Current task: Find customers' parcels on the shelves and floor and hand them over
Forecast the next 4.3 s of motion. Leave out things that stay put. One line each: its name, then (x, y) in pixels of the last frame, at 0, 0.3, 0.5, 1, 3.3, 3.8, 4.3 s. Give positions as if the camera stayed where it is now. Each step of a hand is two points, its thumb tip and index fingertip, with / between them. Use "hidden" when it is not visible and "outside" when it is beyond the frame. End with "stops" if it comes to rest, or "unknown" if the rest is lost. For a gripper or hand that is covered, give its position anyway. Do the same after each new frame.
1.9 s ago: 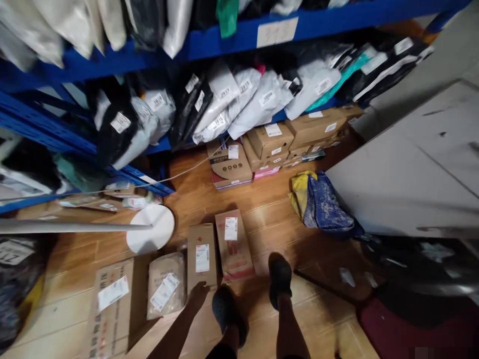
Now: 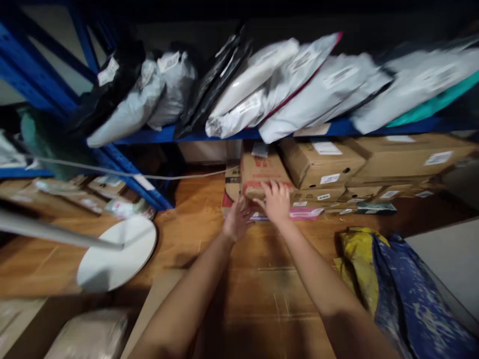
narrow brown box with small red logo: (161, 307) (161, 307) (150, 358) (178, 301) (190, 281) (190, 281) hidden
large cardboard box with black Chinese lettering: (26, 327) (26, 327) (26, 327) (26, 327) outside (76, 335) (149, 277)
right hand: (256, 200)/(262, 184) (219, 250)/(221, 233) (172, 305)/(185, 271) outside/(130, 349) outside/(32, 316) unknown

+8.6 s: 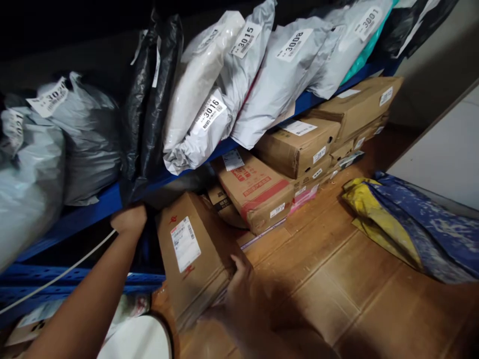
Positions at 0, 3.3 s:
narrow brown box with small red logo: (192, 256) (172, 253)
left hand: (142, 198)/(140, 205) outside
right hand: (199, 305)/(232, 256) (216, 339)/(233, 345)

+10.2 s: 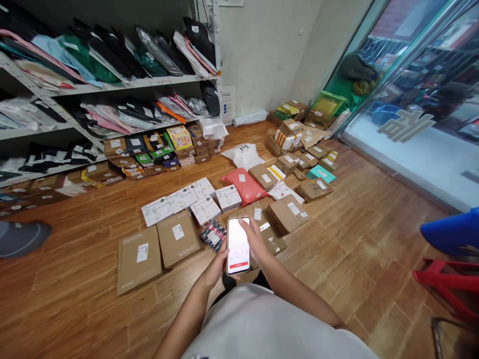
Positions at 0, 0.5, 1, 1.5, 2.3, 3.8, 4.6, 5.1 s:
smartphone: (239, 245) (236, 254) (240, 265) (241, 266) (236, 260) (232, 254) (233, 251) (239, 248)
right hand: (239, 221)/(239, 222) (235, 249)/(237, 239) (249, 262)/(251, 236) (243, 291)/(237, 265) (246, 280)/(240, 251) (241, 261)/(235, 248) (242, 239)/(234, 242) unknown

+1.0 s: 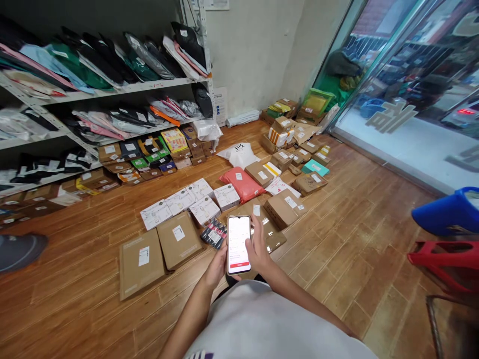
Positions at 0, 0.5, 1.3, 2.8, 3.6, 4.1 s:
smartphone: (239, 244) (240, 247) (236, 242) (232, 237) (233, 235) (238, 231)
left hand: (227, 244)/(231, 231) (228, 244)/(235, 233) (224, 238)/(234, 231) (219, 233)/(231, 228) (223, 235)/(227, 224) (236, 240)/(234, 223)
right hand: (248, 239)/(248, 218) (244, 265)/(237, 243) (245, 254)/(239, 231) (240, 242)/(234, 232) (240, 223)/(234, 227) unknown

